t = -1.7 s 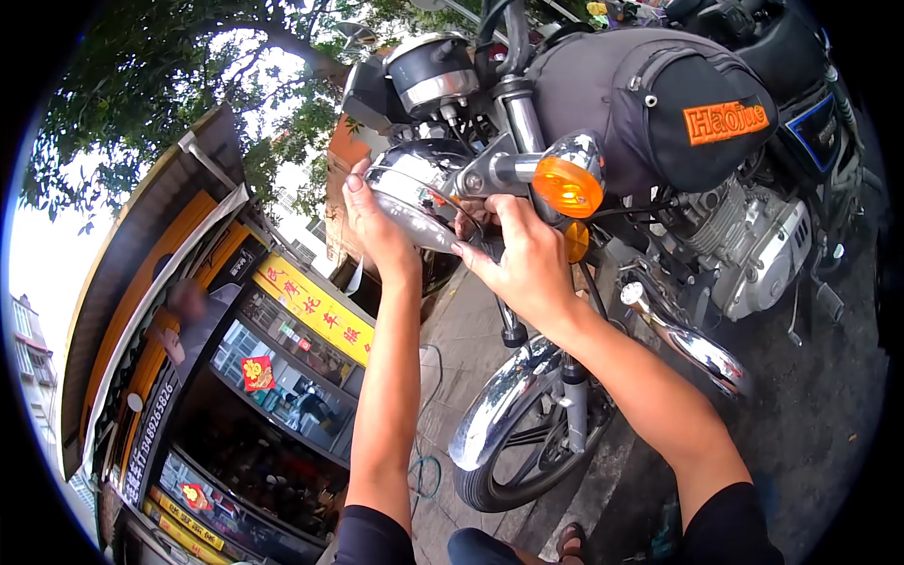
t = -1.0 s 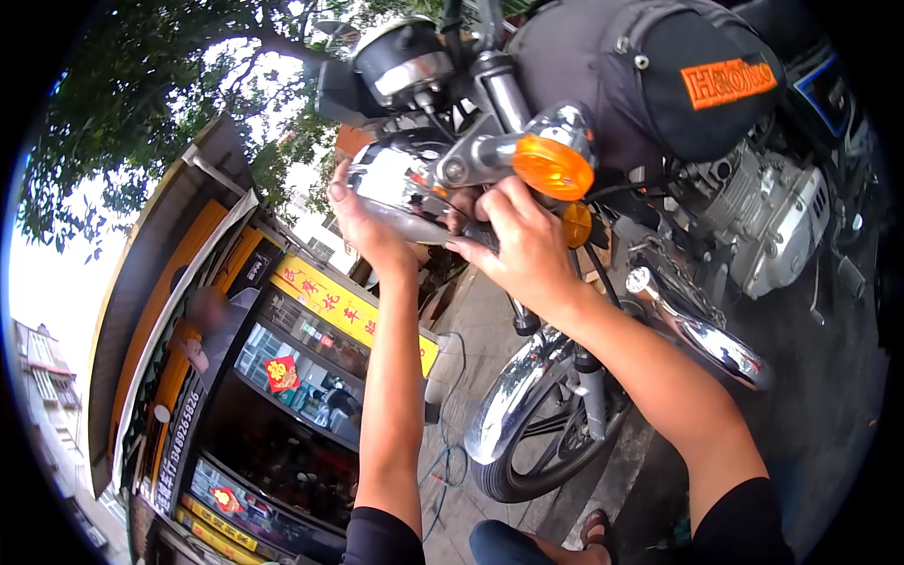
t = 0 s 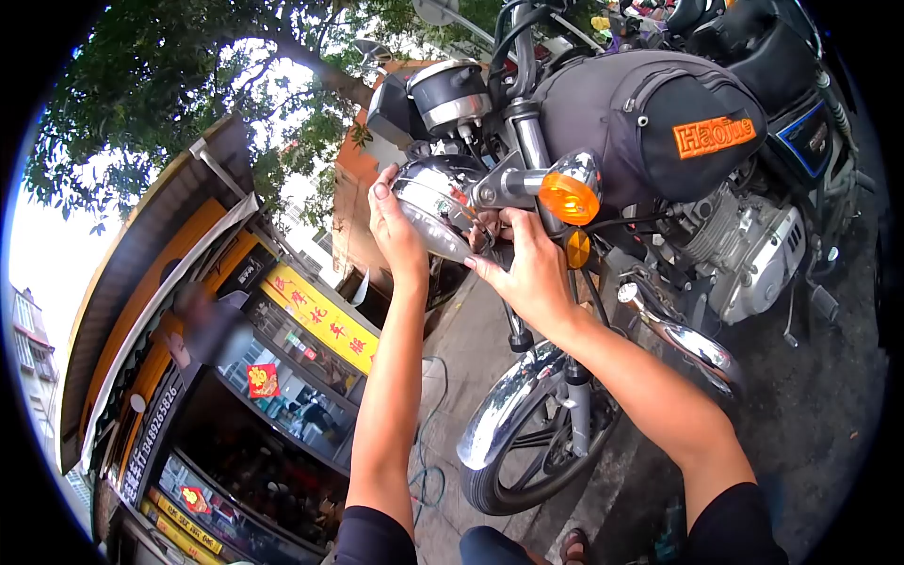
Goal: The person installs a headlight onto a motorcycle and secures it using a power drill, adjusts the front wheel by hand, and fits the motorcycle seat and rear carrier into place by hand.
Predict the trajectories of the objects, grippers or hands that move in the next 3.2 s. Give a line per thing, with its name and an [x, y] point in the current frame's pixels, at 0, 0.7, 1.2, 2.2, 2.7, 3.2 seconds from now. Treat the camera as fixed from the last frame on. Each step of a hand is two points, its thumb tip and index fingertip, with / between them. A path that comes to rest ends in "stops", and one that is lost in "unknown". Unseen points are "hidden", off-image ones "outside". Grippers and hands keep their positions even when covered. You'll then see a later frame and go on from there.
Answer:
left hand: [379, 186]/[397, 172] [382, 188]/[399, 165] [414, 191]/[392, 169] [410, 194]/[419, 180] [412, 198]/[407, 183] [481, 248]/[384, 181]
right hand: [475, 263]/[499, 217] [488, 257]/[518, 209] [487, 261]/[511, 220] [490, 256]/[511, 230] stops

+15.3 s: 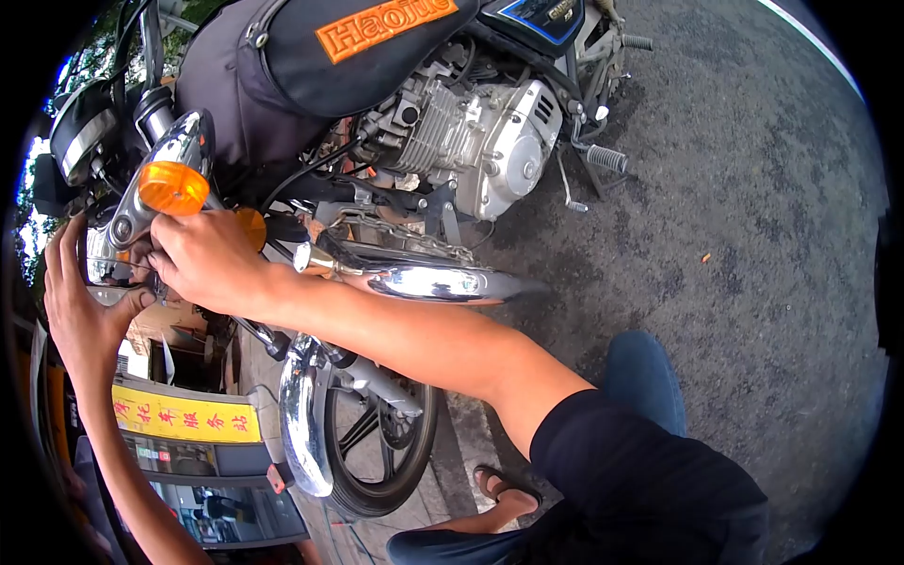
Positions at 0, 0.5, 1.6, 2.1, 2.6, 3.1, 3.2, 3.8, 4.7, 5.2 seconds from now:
round chrome headlight: [109, 266] [107, 264] [111, 268] [107, 269] [105, 267] [105, 274] [99, 281] stops
teal cordless drill: [522, 466] [522, 466] [569, 447] [403, 441] [179, 406] [165, 372] [151, 367] [148, 369] [151, 374] [159, 356]
left hand: [141, 288]/[77, 214] [139, 294]/[80, 216] [143, 292]/[85, 212] [139, 293]/[82, 219] [139, 295]/[79, 223] [142, 300]/[78, 226] [141, 302]/[77, 229] [138, 307]/[75, 241] stops
right hand: [157, 259]/[169, 247] [391, 433]/[385, 417] [580, 440]/[563, 440] [455, 445]/[429, 426] [283, 369]/[264, 331] [260, 335]/[246, 299] [254, 332]/[238, 291] [236, 333]/[221, 295] stops

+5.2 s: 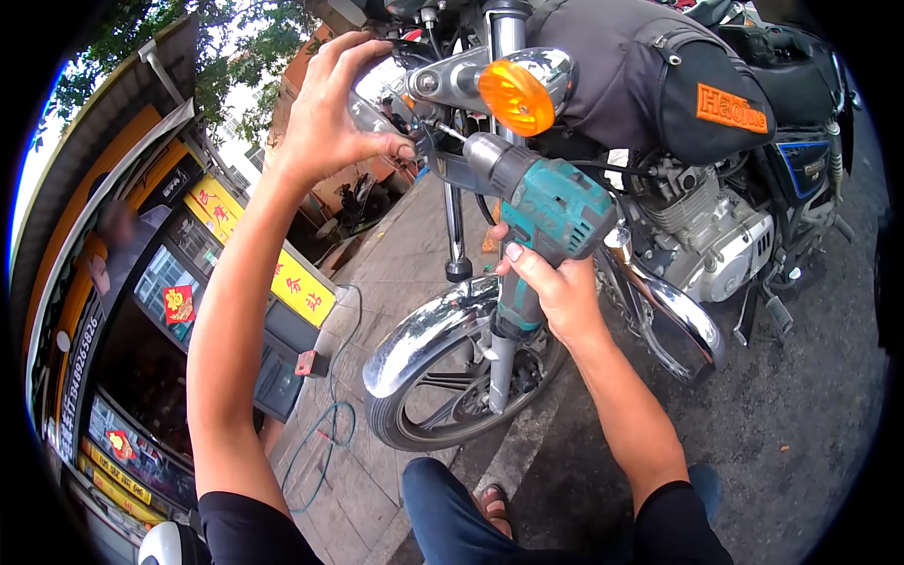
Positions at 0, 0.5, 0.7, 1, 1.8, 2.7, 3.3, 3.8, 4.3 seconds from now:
teal cordless drill: [545, 220] [547, 218] [548, 217] [549, 215] [551, 217] [690, 437] [707, 466] [705, 458] [740, 474]
motorcycle front wheel with chrome fender: [463, 367] [463, 367] [463, 367] [463, 367] [463, 367] [463, 367] [463, 367] [463, 367] [428, 449]
left hand: [411, 151]/[382, 44] [417, 153]/[376, 43] [419, 153]/[376, 41] [418, 152]/[376, 41] [417, 153]/[377, 42] [395, 255]/[385, 205] [366, 413]/[361, 386] [374, 489]/[367, 469] [414, 445]/[379, 416]

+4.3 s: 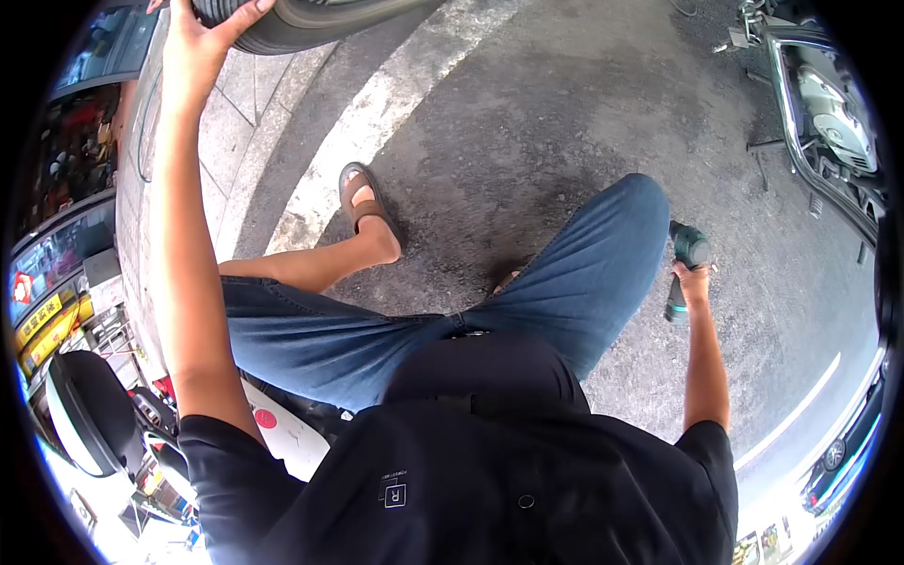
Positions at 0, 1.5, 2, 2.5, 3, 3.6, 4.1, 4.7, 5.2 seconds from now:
teal cordless drill: [686, 260] [644, 272] [615, 299] [480, 435] [328, 445] [250, 409] [239, 361] [228, 329] [157, 237]
motorcycle front wheel with chrome fender: [304, 17] outside outside hidden hidden outside outside outside outside
left hand: outside [241, 5]/outside outside outside outside outside outside outside outside
right hand: [675, 262]/[677, 257] [631, 285]/[647, 289] [604, 295]/[607, 300] [466, 431]/[484, 432] [319, 439]/[338, 433] [239, 403]/[248, 405] [233, 354]/[232, 353] [218, 322]/[233, 320] [152, 226]/[163, 227]

